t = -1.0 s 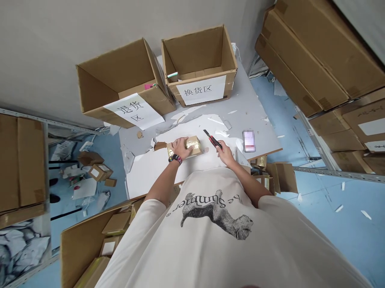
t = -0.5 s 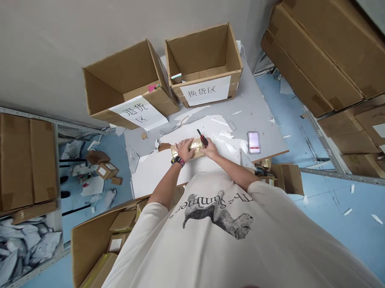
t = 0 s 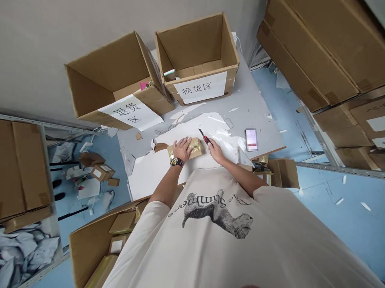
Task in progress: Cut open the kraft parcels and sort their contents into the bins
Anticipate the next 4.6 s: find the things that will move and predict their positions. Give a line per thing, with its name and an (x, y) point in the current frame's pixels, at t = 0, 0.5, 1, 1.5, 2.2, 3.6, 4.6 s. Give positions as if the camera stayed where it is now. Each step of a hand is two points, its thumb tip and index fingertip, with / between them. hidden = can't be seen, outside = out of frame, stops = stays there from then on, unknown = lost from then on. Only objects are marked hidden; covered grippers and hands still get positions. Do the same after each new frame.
small taped kraft parcel: (185, 150) (184, 150) (185, 151) (185, 150) (186, 151) (187, 152) (201, 145)
red and black utility knife: (207, 143) (214, 147) (211, 140) (210, 139) (207, 135) hidden (182, 158)

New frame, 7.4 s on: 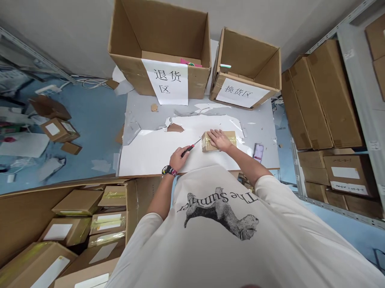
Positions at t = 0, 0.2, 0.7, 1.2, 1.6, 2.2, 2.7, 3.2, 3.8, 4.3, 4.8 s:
red and black utility knife: (189, 149) (189, 150) (191, 149) (193, 147) (194, 147) (196, 145) (186, 135) (184, 146) (181, 149) stops
left hand: (189, 151)/(190, 146) (189, 153)/(189, 146) (192, 153)/(192, 146) (194, 150)/(195, 143) (194, 149)/(195, 143) (195, 148)/(197, 141) (186, 139)/(185, 131) (183, 151)/(182, 147) (206, 146)/(210, 139) (209, 149)/(211, 144) (207, 153)/(209, 149)
right hand: (210, 140)/(206, 133) (212, 143)/(208, 135) (216, 139)/(212, 132) (216, 137)/(212, 132) (216, 138)/(212, 132) (216, 137)/(212, 132) (215, 139)/(212, 134) (221, 137)/(217, 133) (223, 145)/(224, 140) (239, 145)/(237, 142) (226, 146)/(223, 148)

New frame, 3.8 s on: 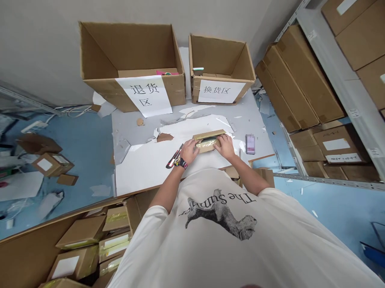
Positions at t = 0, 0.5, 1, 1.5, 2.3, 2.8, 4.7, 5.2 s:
left hand: (198, 148)/(200, 140) (202, 151)/(203, 145) (200, 154)/(201, 150) (200, 148)/(198, 146) unknown
right hand: (215, 144)/(215, 138) (229, 141)/(227, 138) (217, 143)/(215, 147) (213, 147)/(215, 142) (219, 145)/(217, 137) (220, 144)/(218, 133) (199, 149)/(194, 147) (204, 148)/(197, 139)

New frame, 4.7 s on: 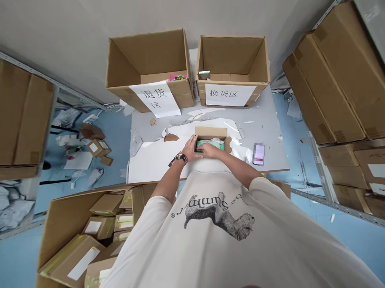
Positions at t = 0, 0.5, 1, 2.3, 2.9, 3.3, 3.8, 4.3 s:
small taped kraft parcel: (211, 144) (210, 143) (211, 143) (208, 127) stops
green and white product box: (211, 146) (210, 146) (210, 144) (222, 145) (211, 154) (211, 155) (206, 155) (208, 153)
left hand: (203, 158)/(197, 135) (203, 158)/(197, 135) (203, 157)/(197, 135) (205, 142)/(196, 125) (214, 160)/(209, 147) (211, 162)/(209, 147) (207, 160)/(206, 149) (208, 161)/(204, 149)
right hand: (199, 153)/(195, 150) (206, 152)/(201, 142) (205, 151)/(204, 141) (219, 152)/(227, 140) (213, 160)/(212, 147) (214, 158)/(213, 145) (206, 161)/(205, 149) (215, 153)/(212, 144)

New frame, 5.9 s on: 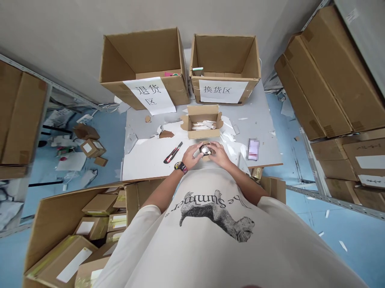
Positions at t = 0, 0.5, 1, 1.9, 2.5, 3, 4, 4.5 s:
light green bottle with steel cap: (205, 150) (204, 150) (202, 150) (204, 132) (206, 127) (208, 133) (213, 132) (216, 128)
left hand: (203, 154)/(204, 144) (205, 157)/(204, 143) (203, 156)/(204, 143) (200, 154)/(196, 138) (190, 135)/(193, 131) (196, 127)/(205, 128) (207, 129)/(216, 134) (210, 128)/(217, 132)
right hand: (210, 155)/(205, 147) (205, 153)/(205, 149) (202, 152)/(202, 147) (213, 129)/(216, 121) (218, 119)/(222, 116) (219, 120)/(219, 114) (220, 119)/(217, 107) (222, 119)/(221, 108)

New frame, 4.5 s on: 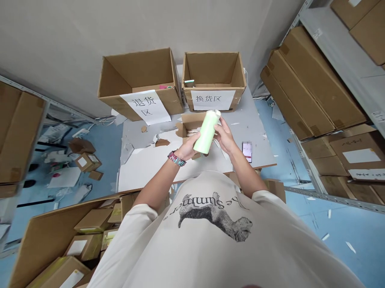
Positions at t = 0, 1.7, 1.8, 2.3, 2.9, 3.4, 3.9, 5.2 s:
green and white product box: (197, 155) (197, 155) (197, 155) (197, 155) (197, 155) (197, 155) (190, 151) (187, 150)
light green bottle with steel cap: (207, 132) (190, 140) (191, 141) (191, 140) (190, 137) (194, 134) (197, 143) hidden
left hand: (202, 132)/(210, 136) (195, 144)/(192, 137) (196, 145)/(192, 138) (196, 144)/(192, 137) (196, 143)/(191, 133) (193, 146)/(190, 136) (196, 157)/(192, 144) (195, 158)/(191, 146)
right hand: (212, 124)/(212, 114) (203, 131)/(200, 128) (209, 146)/(204, 139) unknown

